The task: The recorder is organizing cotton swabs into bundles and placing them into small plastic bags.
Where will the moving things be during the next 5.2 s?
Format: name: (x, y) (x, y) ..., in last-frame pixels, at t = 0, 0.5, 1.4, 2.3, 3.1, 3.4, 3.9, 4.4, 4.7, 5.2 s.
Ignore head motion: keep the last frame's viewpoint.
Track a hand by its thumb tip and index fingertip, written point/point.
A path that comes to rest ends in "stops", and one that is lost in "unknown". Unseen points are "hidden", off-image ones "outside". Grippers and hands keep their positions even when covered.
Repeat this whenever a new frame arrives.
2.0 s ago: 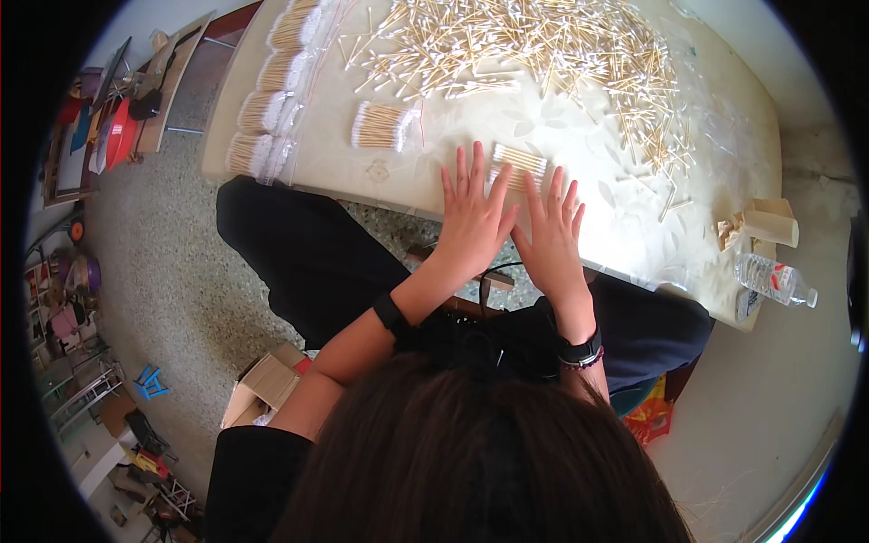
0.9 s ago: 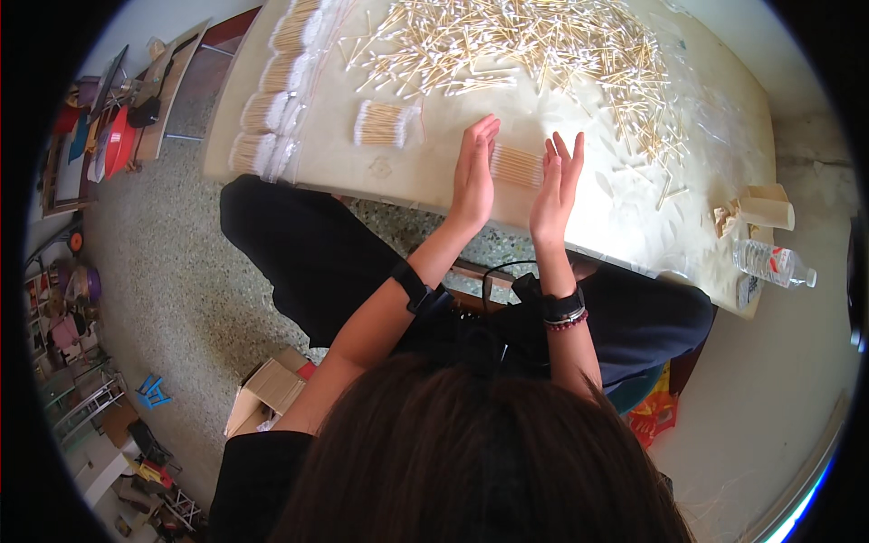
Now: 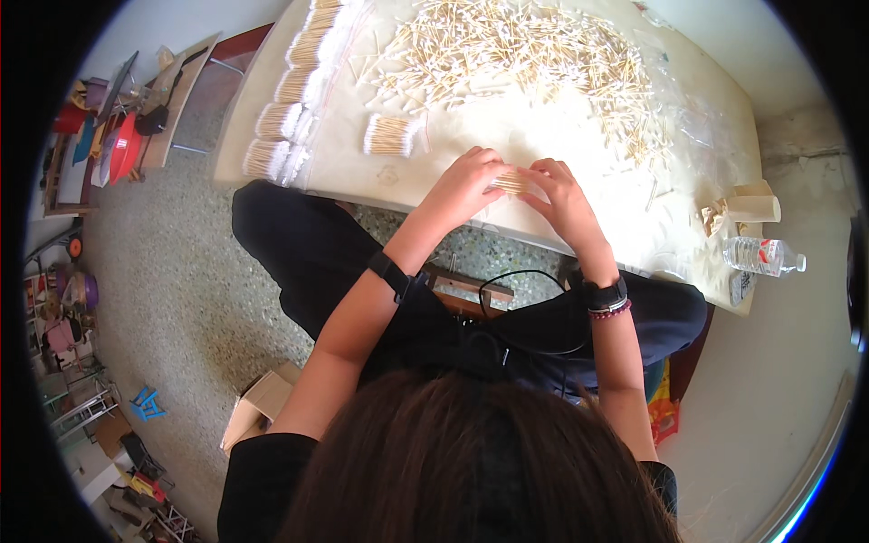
left hand: (502, 194)/(513, 169) (504, 193)/(513, 181) (504, 190)/(509, 184) (503, 188)/(516, 175) (506, 181)/(514, 155) (496, 177)/(507, 157) (486, 186)/(499, 182) (491, 192)/(502, 172) (493, 193)/(499, 181) (506, 188)/(499, 163)
right hand: (527, 197)/(523, 170) (525, 195)/(522, 180) (519, 197)/(523, 185) (520, 159)/(520, 200) (524, 152)/(496, 189) (511, 161)/(505, 206) (510, 170)/(510, 214) (511, 168)/(512, 217) (511, 171)/(516, 225) (519, 170)/(524, 215)

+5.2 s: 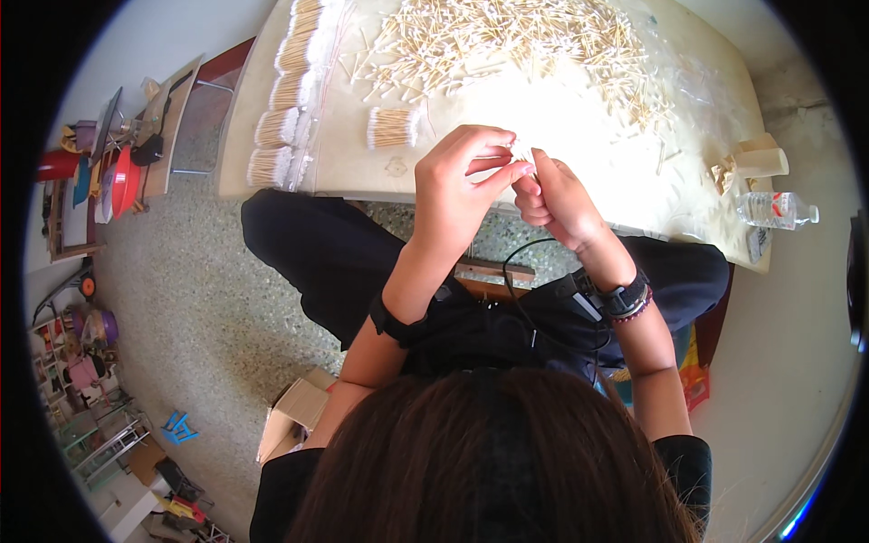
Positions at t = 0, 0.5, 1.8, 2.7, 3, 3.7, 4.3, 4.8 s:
bundle of cotton swabs: (524, 159) (533, 157) (530, 160) (526, 164) (529, 172) stops
left hand: (518, 163)/(508, 139) (529, 165)/(518, 150) (522, 167)/(526, 136) (516, 163)/(521, 136) (521, 173)/(532, 147) (516, 173)/(522, 159) (514, 174)/(526, 161) (516, 178)/(522, 168)

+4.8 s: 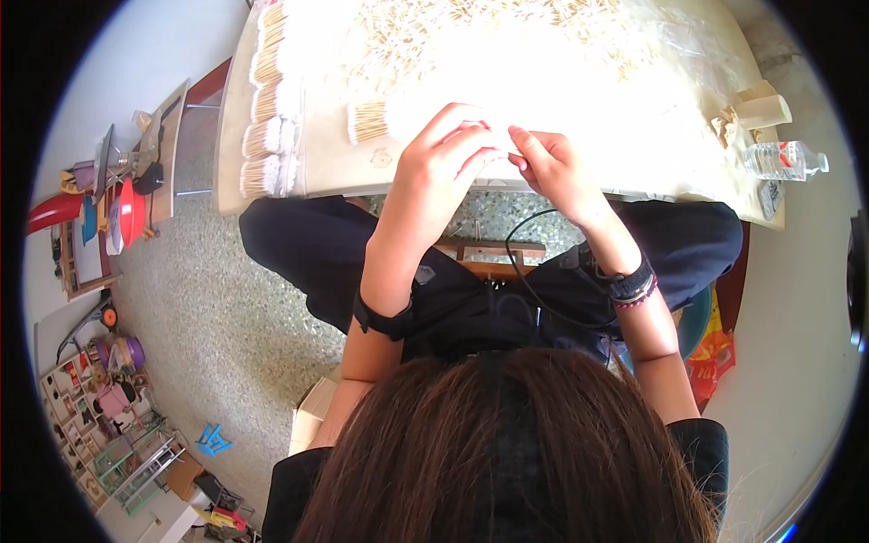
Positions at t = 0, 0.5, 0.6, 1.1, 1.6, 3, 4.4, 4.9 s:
bundle of cotton swabs: (505, 149) (507, 151) (508, 152) (510, 158) (510, 151) (509, 152) (513, 157) (504, 172)
left hand: (493, 152)/(496, 140) (490, 153)/(503, 131) (490, 155)/(502, 136) (493, 156)/(501, 147) (493, 159)/(499, 144) (511, 160)/(517, 126) (500, 155)/(521, 126) (522, 151)/(530, 101)
right hand: (509, 127)/(519, 173) (513, 124)/(521, 171) (512, 125)/(523, 177) (506, 133)/(514, 186) (507, 131)/(527, 179) (510, 128)/(518, 179) (517, 132)/(514, 183) (487, 167)/(492, 191)

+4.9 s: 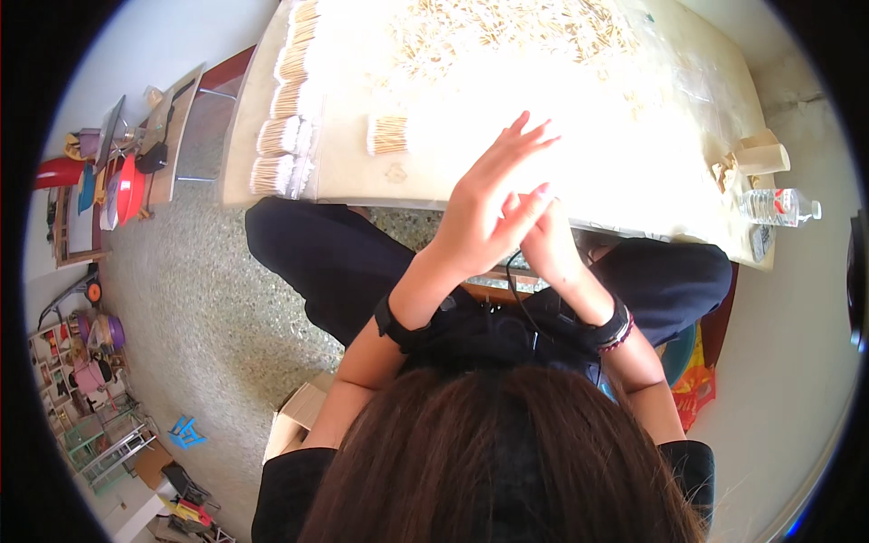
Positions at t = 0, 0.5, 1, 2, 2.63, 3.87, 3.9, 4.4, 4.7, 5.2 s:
bundle of cotton swabs: (519, 202) (509, 214) (510, 210) (510, 202) (538, 183) (522, 179) (523, 180) hidden hidden hidden
small clear plastic bag of cotton swabs: (392, 134) (392, 134) (392, 134) (392, 131) (494, 176) stops
left hand: (543, 186)/(556, 140) (492, 153)/(510, 125) (518, 180)/(499, 201) (421, 129)/(410, 112) (526, 182)/(527, 155) (521, 214)/(520, 163) stops
right hand: (503, 196)/(504, 218) (498, 197)/(510, 228) (504, 191)/(525, 237) (511, 182)/(521, 219) (539, 167)/(538, 193) (533, 166)/(532, 139) (536, 168)/(535, 143) (527, 171)/(527, 150) (524, 176)/(524, 150) (525, 185)/(518, 156)

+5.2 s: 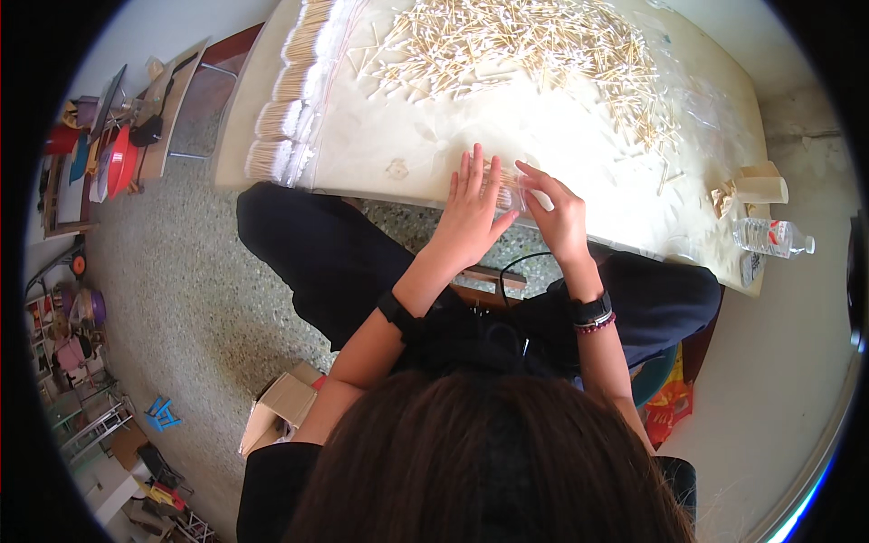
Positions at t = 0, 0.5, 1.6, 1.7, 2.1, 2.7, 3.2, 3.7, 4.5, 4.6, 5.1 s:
left hand: (515, 213)/(495, 157) (512, 213)/(493, 160) (513, 232)/(501, 174) (512, 232)/(496, 172) unknown
right hand: (526, 193)/(522, 164) (533, 188)/(540, 161) (531, 190)/(538, 164) (531, 192)/(536, 165) (537, 188)/(544, 164) (521, 185)/(524, 158) (520, 185)/(524, 149) (517, 196)/(517, 152) (515, 200)/(510, 170) (516, 201)/(509, 164) (524, 196)/(518, 155)

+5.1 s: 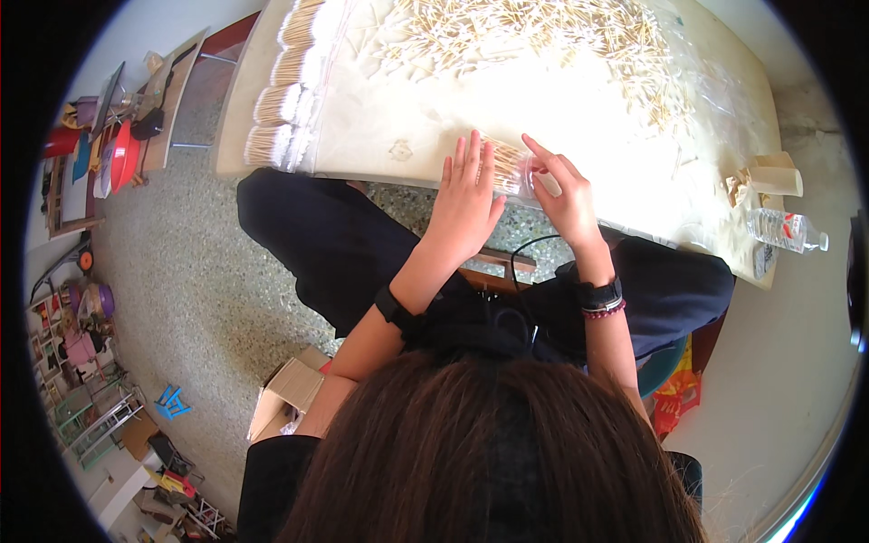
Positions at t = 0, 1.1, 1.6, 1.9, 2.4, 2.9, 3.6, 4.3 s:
right hand: (533, 178)/(526, 135) (527, 180)/(531, 127) (559, 178)/(572, 137) (533, 177)/(536, 131) (539, 178)/(546, 130) (546, 174)/(543, 122) (534, 167)/(571, 116) (523, 168)/(558, 113)

